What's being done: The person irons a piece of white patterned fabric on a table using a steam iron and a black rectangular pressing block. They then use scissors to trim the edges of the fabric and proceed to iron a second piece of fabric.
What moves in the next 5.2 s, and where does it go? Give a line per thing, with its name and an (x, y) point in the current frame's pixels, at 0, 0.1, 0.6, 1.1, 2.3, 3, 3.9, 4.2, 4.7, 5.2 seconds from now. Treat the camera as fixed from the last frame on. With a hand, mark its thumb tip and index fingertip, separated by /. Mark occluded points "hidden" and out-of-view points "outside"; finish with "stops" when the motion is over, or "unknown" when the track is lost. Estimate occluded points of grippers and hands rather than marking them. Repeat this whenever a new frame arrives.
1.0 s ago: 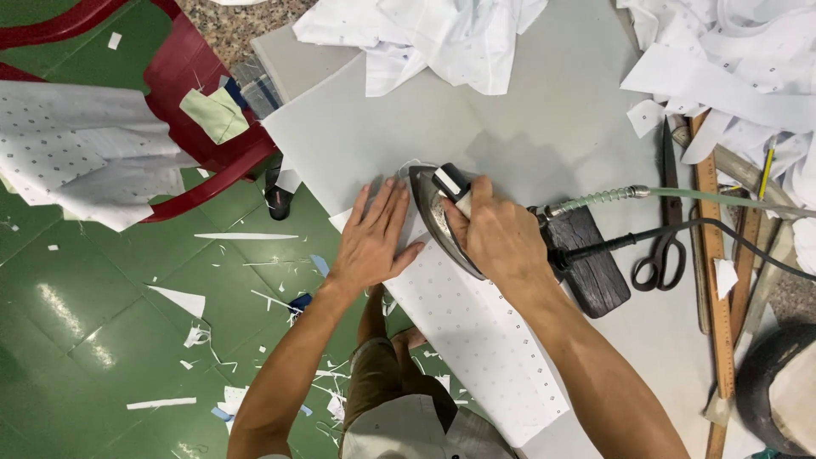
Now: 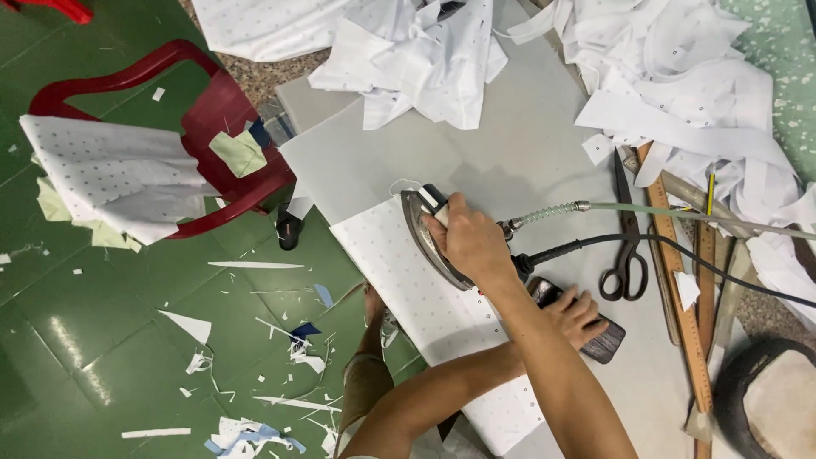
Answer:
steam iron: (456, 242) (462, 253) (458, 259) (418, 210) (407, 189) (403, 175) (561, 347) (572, 431) outside outside
black rectangular pressing block: (578, 321) (580, 324) (510, 352) (478, 302) (452, 279) (471, 286) (433, 229) (457, 256) (560, 426) (415, 159)
left hand: (585, 357)/(603, 324) (580, 356)/(604, 325) (516, 363)/(551, 360) (481, 323)/(516, 319) (506, 404)/(507, 385) (466, 322)/(505, 297) (429, 256)/(465, 236) (450, 280)/(488, 265) (534, 434)/(577, 437) (421, 188)/(439, 152)
right hand: (426, 219)/(451, 216) (430, 232)/(455, 226) (426, 239)/(457, 234) (388, 192)/(415, 188) (373, 174)/(408, 160) (367, 159)/(400, 151) (529, 328)/(555, 327) (539, 418)/(563, 409) (674, 458)/outside outside

